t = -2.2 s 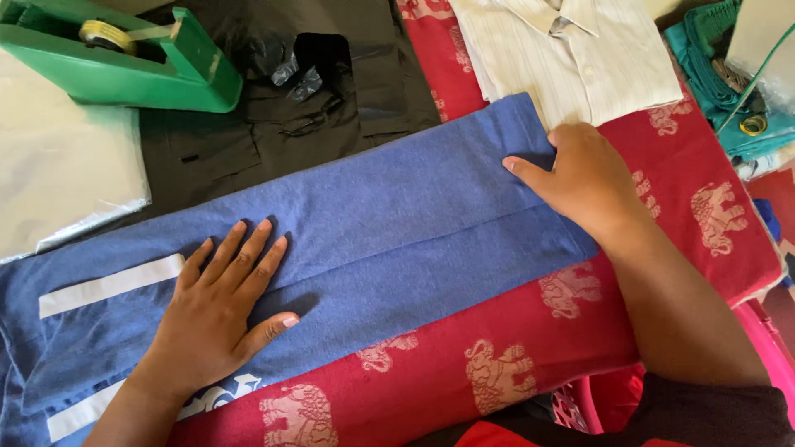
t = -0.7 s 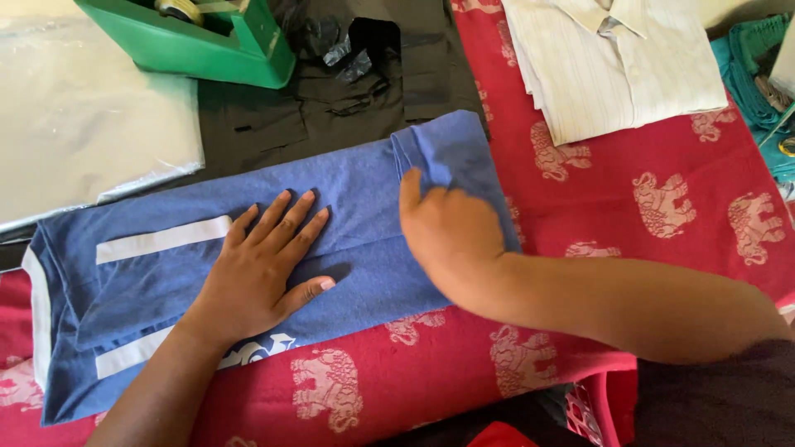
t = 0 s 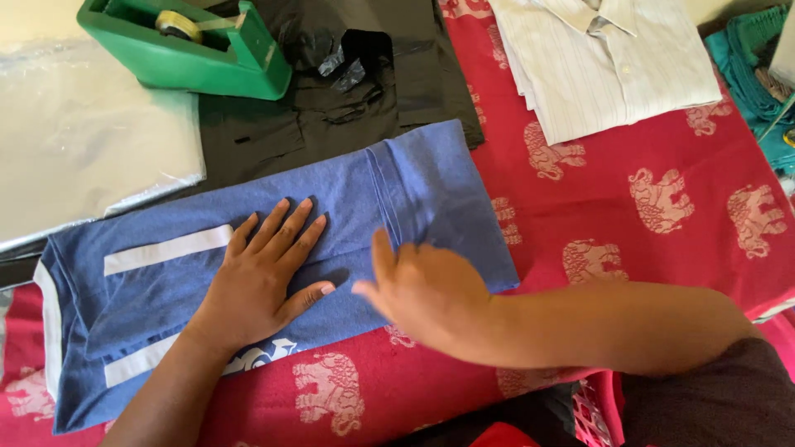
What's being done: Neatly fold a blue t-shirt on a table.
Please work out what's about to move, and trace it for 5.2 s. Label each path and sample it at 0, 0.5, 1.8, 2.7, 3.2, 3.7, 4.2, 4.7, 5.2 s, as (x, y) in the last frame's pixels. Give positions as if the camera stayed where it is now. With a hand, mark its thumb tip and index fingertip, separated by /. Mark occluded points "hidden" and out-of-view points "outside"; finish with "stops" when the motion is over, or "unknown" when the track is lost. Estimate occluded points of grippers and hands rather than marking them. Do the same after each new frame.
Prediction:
blue t-shirt with white trim and print: (280, 267) (286, 268) (288, 266) (284, 271) (281, 271) (283, 269) (287, 266) (270, 279) (222, 294)
left hand: (333, 288)/(320, 216) (331, 240)/(334, 229) (384, 217)/(360, 221) (456, 275)/(385, 171) (493, 210)/(470, 226) (473, 178)/(446, 190) (471, 189)/(462, 204) (434, 204)/(420, 217) (251, 235)/(238, 249)
right hand: (359, 285)/(388, 230) (457, 150)/(466, 141) (488, 129)/(487, 131) (467, 168)/(475, 149) (463, 168)/(472, 161) (469, 158)/(470, 174) (474, 167)/(466, 192) (492, 151)/(457, 161) (493, 152)/(457, 156)

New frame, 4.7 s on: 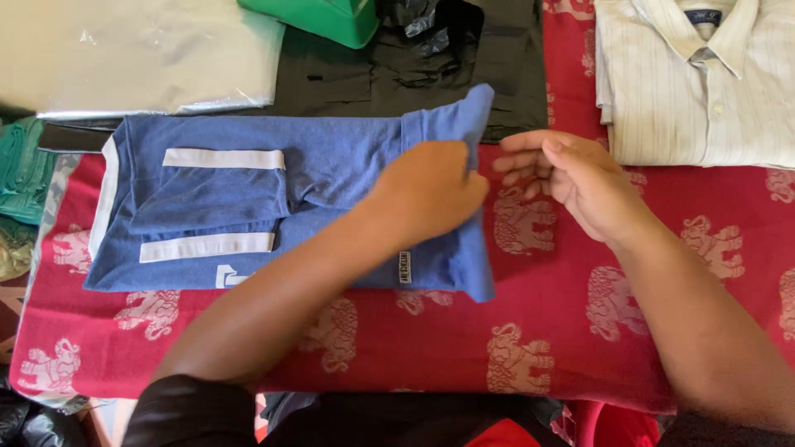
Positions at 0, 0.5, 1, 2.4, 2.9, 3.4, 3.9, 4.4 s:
blue t-shirt with white trim and print: (296, 201) (248, 204) (221, 208) (187, 200) (272, 170) (393, 199) stops
left hand: (470, 176)/(452, 188) (289, 157)/(274, 169) (184, 166)/(188, 150) (116, 171)/(104, 191) (148, 135)/(175, 139) (351, 171)/(337, 124) (392, 206)/(369, 130) (379, 190)/(350, 137)
right hand: (545, 137)/(506, 142) (546, 142)/(508, 138) (526, 165)/(511, 131) (242, 211)/(271, 164) (364, 180)/(356, 110) (488, 173)/(505, 118) (419, 200)/(430, 135) (423, 200)/(437, 136)

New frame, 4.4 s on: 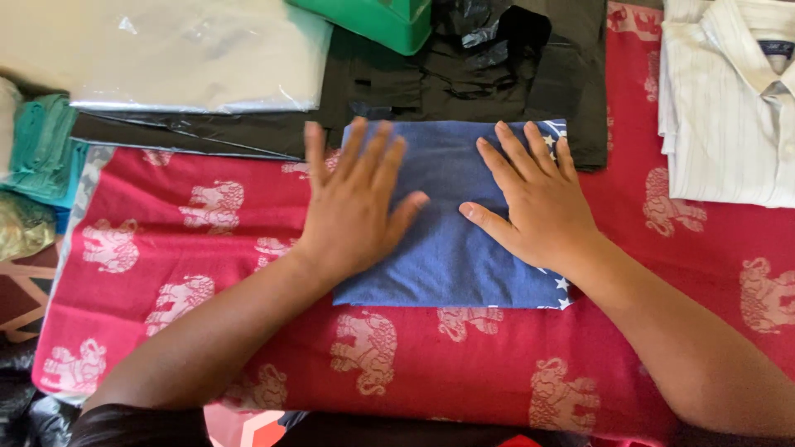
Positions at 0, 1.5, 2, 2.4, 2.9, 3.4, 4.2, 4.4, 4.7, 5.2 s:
blue t-shirt with white trim and print: (453, 214) (446, 209) (477, 184) (536, 180) (441, 209) (451, 212) (453, 223) stops
left hand: (424, 198)/(396, 139) (370, 287)/(370, 249) (372, 156)/(367, 75) (325, 131)/(346, 111) (357, 92)/(336, 102) (377, 126)/(347, 91) (480, 272)/(519, 228) (454, 227)/(421, 130) (455, 233)/(419, 138) (448, 211)/(412, 122)
right hand: (467, 210)/(486, 142) (419, 241)/(392, 219) (481, 187)/(471, 173) (660, 166)/(670, 144) (564, 133)/(573, 107) (542, 124)/(560, 112) (529, 140)/(548, 104) (465, 199)/(499, 136) (464, 206)/(494, 140) (467, 206)/(505, 140)

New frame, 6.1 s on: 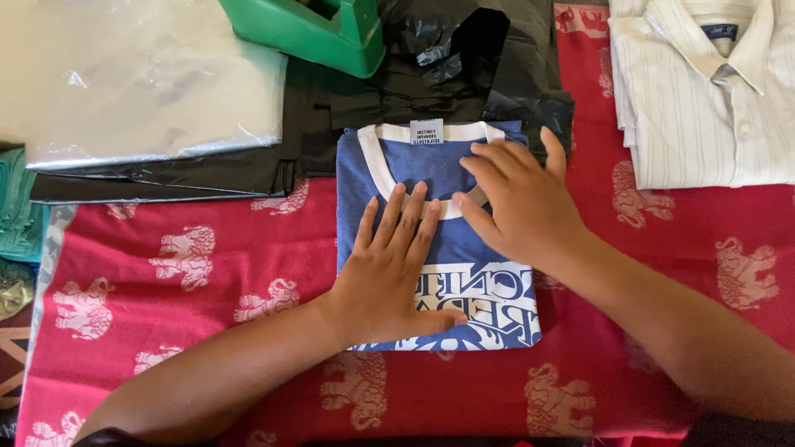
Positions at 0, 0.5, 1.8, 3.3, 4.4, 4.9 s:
left hand: (464, 317)/(434, 203) (463, 318)/(436, 204) (438, 248)/(425, 168) stops
right hand: (460, 196)/(467, 160) (438, 135)/(444, 120) (438, 137)/(431, 124) (439, 162)/(433, 156) (440, 153)/(434, 143) (443, 142)/(439, 137)

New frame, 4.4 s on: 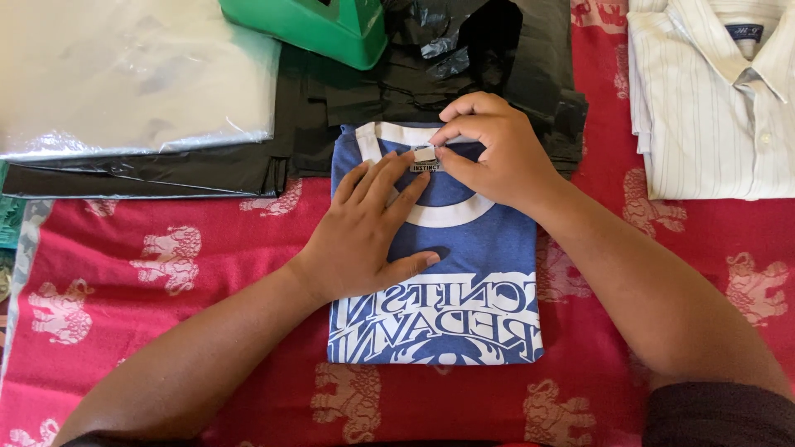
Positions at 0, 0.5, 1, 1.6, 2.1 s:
left hand: (439, 253)/(424, 173) (436, 257)/(425, 174) (437, 258)/(424, 176) (435, 258)/(423, 175) (438, 237)/(427, 151)

